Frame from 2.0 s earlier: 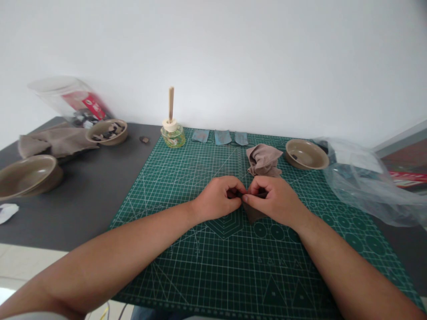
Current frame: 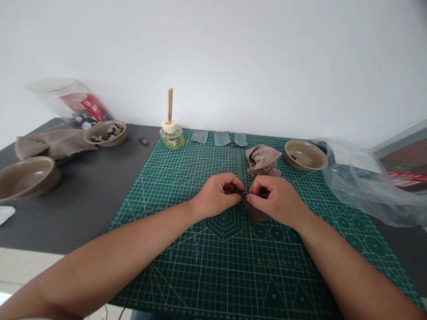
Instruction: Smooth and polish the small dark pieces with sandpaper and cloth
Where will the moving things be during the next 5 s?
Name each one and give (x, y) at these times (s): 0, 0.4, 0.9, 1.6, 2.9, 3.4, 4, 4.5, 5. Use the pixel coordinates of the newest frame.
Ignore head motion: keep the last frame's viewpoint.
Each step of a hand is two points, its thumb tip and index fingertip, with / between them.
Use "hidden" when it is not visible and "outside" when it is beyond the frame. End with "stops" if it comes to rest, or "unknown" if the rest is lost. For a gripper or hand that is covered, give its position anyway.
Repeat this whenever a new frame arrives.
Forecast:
small dark piece: (239, 191) (239, 192) (239, 192) hidden (239, 193) (238, 192) (238, 189) (222, 199) (207, 221)
brown sandpaper square: (257, 212) (256, 211) (257, 212) (256, 212) (256, 212) (253, 212) (253, 211) (260, 220) (284, 256)
right hand: (250, 196)/(256, 201) (248, 195)/(256, 200) (249, 196)/(256, 201) (248, 196)/(256, 201) (248, 196)/(255, 201) (244, 195)/(251, 197) (245, 193)/(251, 196) (255, 202)/(262, 207) (282, 236)/(289, 242)

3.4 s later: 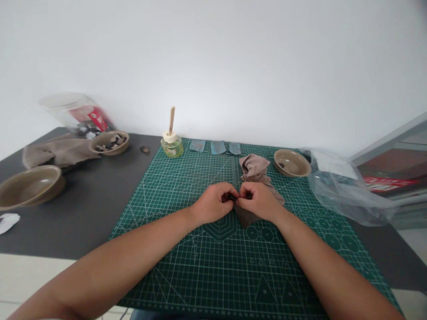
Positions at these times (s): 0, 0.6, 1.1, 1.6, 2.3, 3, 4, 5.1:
small dark piece: (233, 197) (233, 194) (218, 204) (204, 225) (204, 219) (223, 175) (228, 178) (229, 179)
brown sandpaper square: (246, 215) (246, 214) (253, 224) (274, 257) (279, 252) (249, 186) (240, 193) (240, 195)
left hand: (229, 202)/(238, 200) (231, 200)/(238, 196) (220, 209)/(227, 202) (206, 231)/(214, 223) (206, 226)/(211, 217) (228, 177)/(225, 171) (229, 183)/(230, 174) (228, 184)/(231, 175)
right hand: (238, 200)/(244, 202) (239, 198)/(244, 201) (247, 206)/(254, 211) (270, 235)/(276, 241) (276, 230)/(283, 234) (247, 169)/(246, 170) (237, 180)/(241, 181) (236, 181)/(240, 183)

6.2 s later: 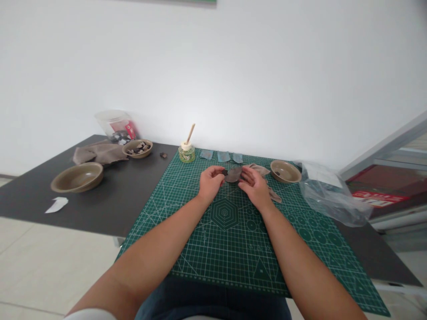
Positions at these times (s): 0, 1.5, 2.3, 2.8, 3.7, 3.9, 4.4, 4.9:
brown sandpaper square: (234, 175) (237, 180) (233, 177) (252, 151) (243, 158) (244, 159) (247, 161) (249, 164)
taupe polishing cloth: (262, 173) (271, 182) (259, 177) stops
blue-gray sandpaper square: (238, 158) (238, 158) (238, 158) (238, 158) (238, 158) (234, 158) (237, 160) (233, 173)
right hand: (238, 184)/(242, 168) (284, 176)/(287, 168) (235, 184)/(236, 178) (257, 152)/(257, 156) (244, 161)/(245, 157) (238, 165)/(236, 162) (245, 164)/(243, 162) (242, 184)/(236, 184)

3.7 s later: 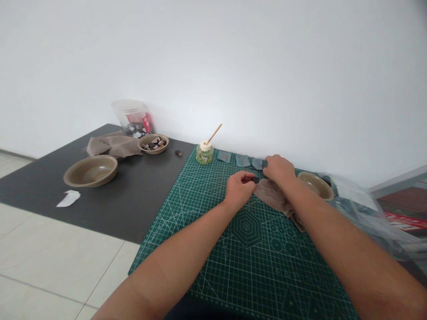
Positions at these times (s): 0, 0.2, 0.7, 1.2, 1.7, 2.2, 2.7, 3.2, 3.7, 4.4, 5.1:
small dark piece: (254, 180) (255, 180) (254, 179) (250, 184) (254, 188) (256, 195) (257, 198) (257, 196) (258, 197) (261, 195) (264, 193)
brown sandpaper square: (265, 164) (266, 166) (270, 169) (274, 172) stops
blue-gray sandpaper square: (257, 164) (254, 163) (264, 168) (259, 182) (264, 190) (268, 194) (269, 197) (269, 197) (269, 196) (273, 195) (275, 195)
left hand: (252, 185)/(255, 177) (251, 185)/(256, 178) (254, 184)/(255, 177) (254, 182)/(256, 179) (262, 189)/(262, 189) (263, 200)/(267, 201) (263, 202)/(269, 201) (264, 202)/(270, 200) (265, 203)/(271, 196) (269, 200)/(267, 202) (269, 199)/(271, 194)
right hand: (266, 167)/(267, 163) (259, 171)/(256, 168) (275, 174)/(270, 171) (270, 197)/(263, 195) (269, 195)/(270, 186) (263, 198)/(263, 196) (263, 198)/(263, 203) (264, 198)/(265, 205) (264, 198)/(260, 192) (264, 196)/(260, 194) (268, 196)/(266, 202)

